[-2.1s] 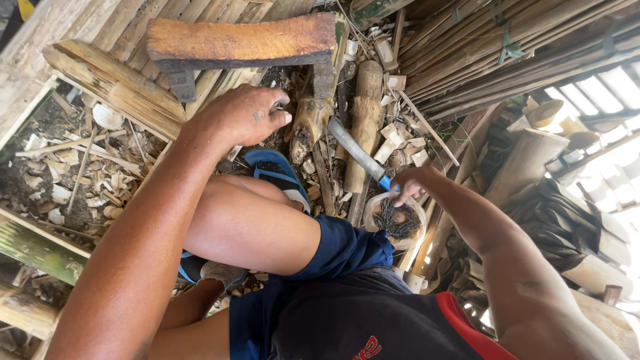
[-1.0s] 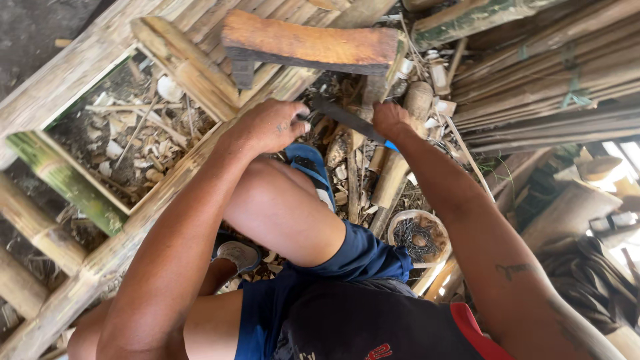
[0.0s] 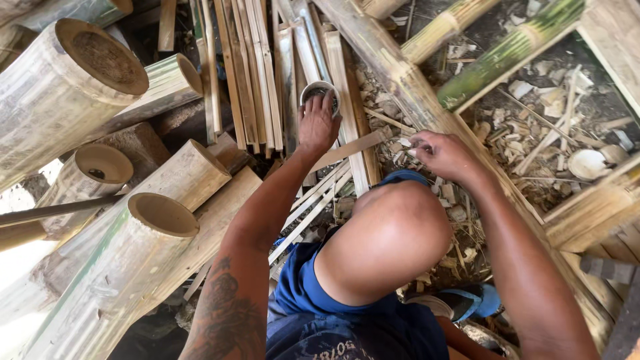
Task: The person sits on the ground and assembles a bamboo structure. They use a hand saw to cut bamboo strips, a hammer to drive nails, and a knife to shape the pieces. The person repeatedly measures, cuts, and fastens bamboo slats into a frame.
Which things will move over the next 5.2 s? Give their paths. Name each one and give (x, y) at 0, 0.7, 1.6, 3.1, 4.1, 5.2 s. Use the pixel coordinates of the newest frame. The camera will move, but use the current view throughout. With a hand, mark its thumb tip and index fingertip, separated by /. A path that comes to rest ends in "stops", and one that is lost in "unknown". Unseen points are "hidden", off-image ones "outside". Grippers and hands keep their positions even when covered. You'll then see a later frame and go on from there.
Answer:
small white cup of nails: (319, 99) (382, 98) (376, 163) stops
flat pale bamboo slat: hidden hidden hidden (467, 95) (490, 102) (477, 92)
left hand: (338, 120)/(330, 94) (369, 125)/(385, 122) (343, 135)/(341, 129) (310, 224)/(317, 221) (377, 160)/(378, 162) (449, 123)/(450, 118)
right hand: (415, 155)/(411, 141) (406, 148)/(408, 136) (397, 160)/(395, 152) (447, 126)/(443, 126) (448, 137)/(459, 142) (435, 141)/(446, 133)

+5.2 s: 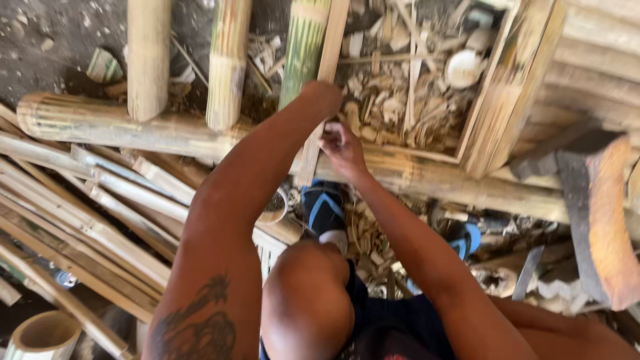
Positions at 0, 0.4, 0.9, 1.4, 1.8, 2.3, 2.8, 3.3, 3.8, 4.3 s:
blue-handled knife: (527, 272) (527, 272) (527, 272) (527, 272) (527, 272) (527, 272) (485, 282) (637, 309) (600, 229) (606, 234)
flat pale bamboo slat: (328, 65) (326, 99) (330, 101) (332, 95) (335, 79) (503, 140) (543, 189) (555, 232) (552, 235) (558, 239)
left hand: (327, 108)/(326, 100) (311, 155)/(332, 144) (317, 158)/(328, 142) (318, 160)/(326, 139) (321, 144)/(327, 132) (487, 176)/(474, 149) (556, 192)/(525, 170) (567, 230)/(528, 216) (567, 233)/(534, 211) (505, 218)/(523, 200)
right hand: (325, 136)/(330, 121) (353, 134)/(353, 129) (352, 141)/(351, 136) (352, 143)/(350, 138) (380, 147)/(374, 141) (566, 237)/(572, 230) (474, 313)/(496, 303) (570, 323)/(599, 321) (539, 265)/(560, 262) (540, 265)/(546, 267)

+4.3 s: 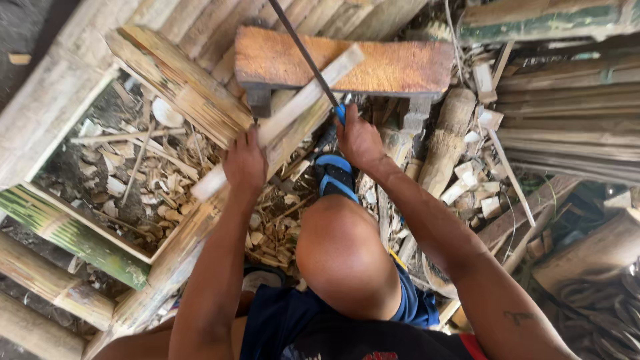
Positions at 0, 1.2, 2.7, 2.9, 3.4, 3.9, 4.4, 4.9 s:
blue-handled knife: (310, 62) (304, 64) (272, 102) stops
flat pale bamboo slat: (277, 122) (316, 109) (35, 276) (67, 259) (66, 261) (75, 273) stops
claw hammer: (321, 154) (321, 154) (321, 154) (321, 154) (321, 154) (321, 154) (304, 177) (298, 177)
left hand: (269, 141)/(256, 121) (311, 153)/(306, 140) (66, 290)/(35, 270) (136, 299)/(109, 280) (152, 290)/(130, 276) (154, 331)/(159, 323) (194, 328)/(198, 323) (168, 326)/(165, 332)
right hand: (339, 122)/(347, 114) (333, 108)/(344, 89) (120, 253)/(120, 248) (134, 248)/(138, 243) (139, 259)/(135, 243) (273, 223)/(262, 217) (290, 197)/(283, 186) (292, 191)/(284, 187)

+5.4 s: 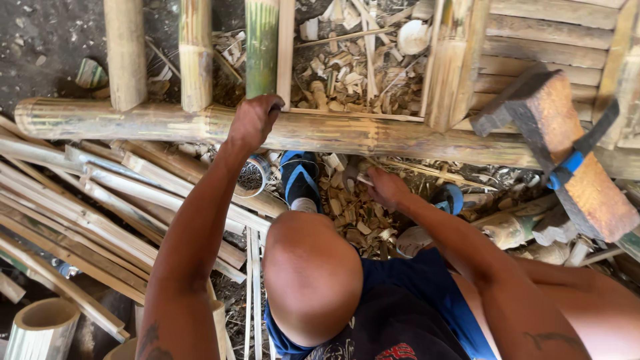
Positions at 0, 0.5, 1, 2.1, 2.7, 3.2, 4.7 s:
flat pale bamboo slat: (286, 45) (293, 38) (291, 35) (303, 22) (301, 23) (300, 20) (289, 2)
claw hammer: (368, 182) (327, 121) (317, 117) (319, 114) (331, 118) (323, 114) (323, 97)
left hand: (279, 110)/(281, 103) (288, 105)/(290, 97) (290, 105)/(293, 89) (300, 78)/(316, 73) (295, 84)/(314, 65) (296, 83)/(312, 69) (245, 108)/(252, 106)
right hand: (369, 189)/(368, 177) (333, 144)/(337, 137) (327, 140)/(331, 137) (333, 140)/(337, 137) (339, 138)/(342, 125) (336, 141)/(341, 137) (331, 117)/(335, 118)

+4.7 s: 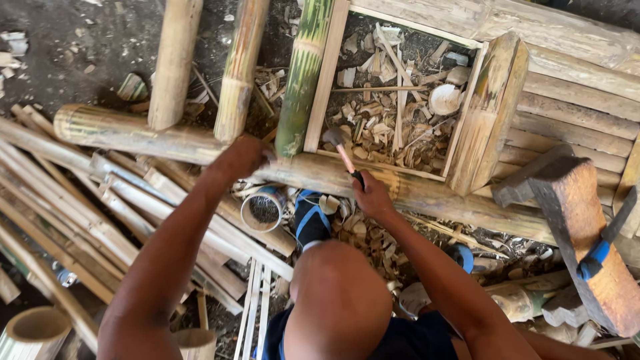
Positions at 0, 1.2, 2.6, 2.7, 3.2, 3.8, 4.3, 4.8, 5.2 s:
claw hammer: (346, 160) (361, 24) (368, 22) (382, 28) (371, 24) (377, 20) (359, 104) (355, 115) (357, 109)
left hand: (271, 161)/(277, 159) (337, 17)/(337, 12) (337, 70)/(338, 31) (336, 71)/(337, 36) (340, 69)/(338, 31) (339, 72)/(332, 30) (272, 183)/(268, 184) (264, 202)/(265, 196) (288, 97)/(292, 96)
right hand: (352, 179)/(355, 180) (367, 62)/(366, 70) (371, 59)/(370, 63) (376, 58)/(375, 52) (373, 63)/(376, 58) (379, 55)/(378, 55) (354, 126)/(356, 133) (349, 133)/(353, 140) (351, 132)/(351, 140)

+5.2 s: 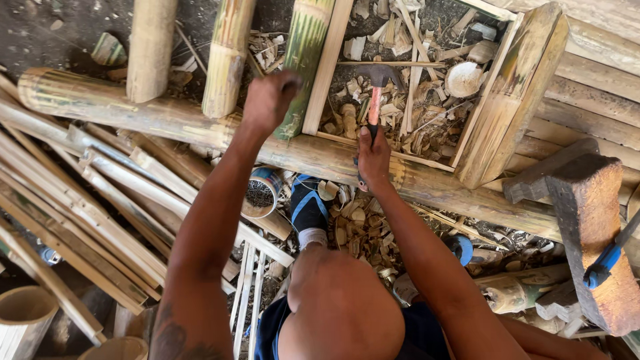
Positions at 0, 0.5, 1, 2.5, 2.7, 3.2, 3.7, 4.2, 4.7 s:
flat pale bamboo slat: (328, 60) (337, 57) (333, 58) (335, 48) (331, 47) (335, 54) stops
claw hammer: (375, 108) (371, 95) (365, 80) (362, 68) (350, 75) (539, 104) (523, 143) stops
long green bamboo strip: hidden hidden hidden hidden hidden hidden hidden (156, 164) (176, 166)
left hand: (293, 83)/(298, 83) (336, 50)/(335, 48) (332, 52)/(334, 50) (329, 73)/(295, 17) (328, 75)/(292, 20) (350, 107)/(344, 64) (308, 131)/(303, 117) (221, 200)/(209, 204) (140, 157)/(174, 133)
right hand: (364, 130)/(363, 136) (368, 120)/(365, 129) (361, 108)/(360, 111) (358, 99)/(366, 96) (356, 103)/(368, 99) (502, 133)/(528, 124) (375, 130)/(371, 116) (263, 180)/(251, 170) (311, 156)/(304, 145)

